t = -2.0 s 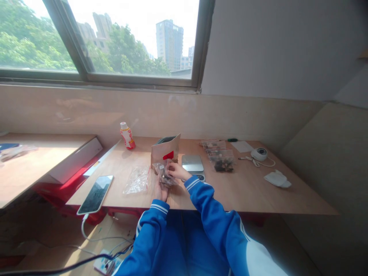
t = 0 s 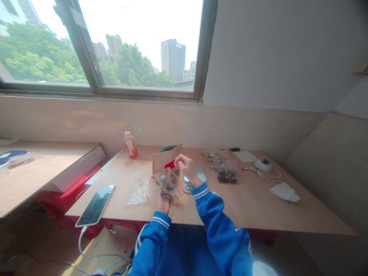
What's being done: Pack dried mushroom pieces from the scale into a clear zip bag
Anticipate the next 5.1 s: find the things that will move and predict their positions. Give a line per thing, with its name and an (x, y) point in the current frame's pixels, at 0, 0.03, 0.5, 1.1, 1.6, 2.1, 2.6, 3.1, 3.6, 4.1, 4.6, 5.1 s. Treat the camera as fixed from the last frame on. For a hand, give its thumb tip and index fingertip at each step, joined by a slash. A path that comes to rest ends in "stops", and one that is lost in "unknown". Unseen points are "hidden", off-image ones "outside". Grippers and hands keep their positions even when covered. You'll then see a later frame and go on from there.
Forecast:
dried mushroom pieces: hidden hidden hidden hidden (174, 183) (181, 145) hidden hidden hidden hidden hidden hidden
dried mushroom pieces: hidden hidden hidden hidden hidden hidden hidden hidden hidden (179, 181) (181, 169) (166, 148)
right hand: (179, 164)/(174, 165) (179, 167)/(174, 169) (174, 185)/(171, 181) (171, 189)/(170, 182) (174, 185)/(171, 180) (182, 148)/(179, 142) (177, 154)/(169, 148) (173, 186)/(172, 184) (167, 188)/(167, 188) (176, 179)/(175, 179) (184, 167)/(184, 167) (169, 148)/(166, 148)

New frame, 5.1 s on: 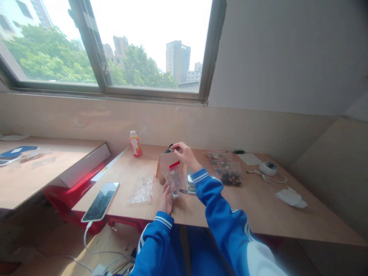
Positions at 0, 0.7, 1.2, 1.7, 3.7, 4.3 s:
dried mushroom pieces: hidden (181, 191) (177, 193) hidden hidden (202, 172)
left hand: (169, 186)/(168, 180) (169, 185)/(168, 180) (169, 191)/(167, 180) (176, 191)/(172, 182) (175, 189)/(172, 182) (173, 188)/(170, 182)
right hand: (174, 148)/(171, 148) (186, 186)/(183, 187) (180, 192)/(178, 187) (183, 181)/(183, 180) unknown

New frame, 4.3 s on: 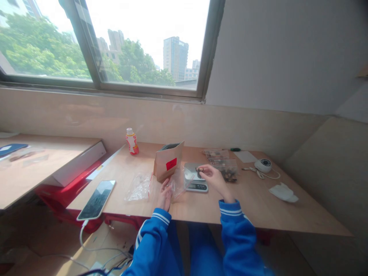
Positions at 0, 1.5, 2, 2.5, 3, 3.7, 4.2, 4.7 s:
clear zip bag with red seal: (177, 184) (182, 193) (177, 198) (140, 191) (140, 187) stops
clear zip bag with red seal: (228, 172) (228, 172) (228, 172) (228, 172) (223, 171) (227, 170) (185, 190) (180, 195)
left hand: (171, 185)/(168, 179) (172, 191)/(170, 183) (171, 187)/(173, 189) (133, 181)/(136, 181) (145, 185)/(142, 177) (152, 183)/(150, 177) (189, 192)/(191, 197) (186, 196)/(186, 203)
right hand: (198, 172)/(197, 169) (191, 186)/(194, 186) (186, 188)/(190, 187) (224, 187)/(222, 185) (224, 168)/(221, 163) (228, 170)/(227, 170) (190, 192)/(187, 194) (185, 194)/(187, 198)

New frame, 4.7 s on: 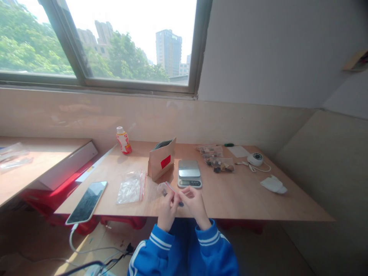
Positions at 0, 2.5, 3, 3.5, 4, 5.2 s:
clear zip bag with red seal: (171, 194) hidden (165, 185) (167, 184) hidden (168, 186)
dried mushroom pieces: hidden (176, 179) (177, 149) (161, 145) hidden hidden
right hand: (177, 192)/(180, 196) (175, 184)/(173, 182) (177, 152)/(175, 150) (165, 142)/(158, 142) (166, 144)/(157, 140) unknown

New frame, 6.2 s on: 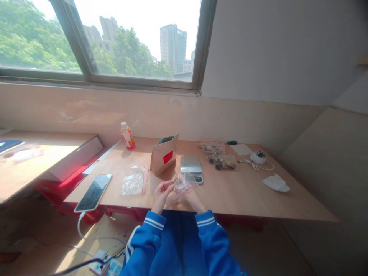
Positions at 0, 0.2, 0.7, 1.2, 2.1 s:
clear zip bag with red seal: (183, 186) (184, 188) (174, 186) (133, 179) (136, 181)
dried mushroom pieces: (179, 189) (179, 189) (181, 185) (179, 167) (164, 142)
left hand: (174, 186)/(172, 182) (173, 186)/(172, 183) (166, 184)/(165, 180) (120, 180)/(118, 175) (148, 184)/(145, 177)
right hand: (176, 186)/(176, 178) (176, 186)/(176, 181) (181, 181)/(181, 178) (181, 166)/(181, 162) (167, 141)/(160, 139)

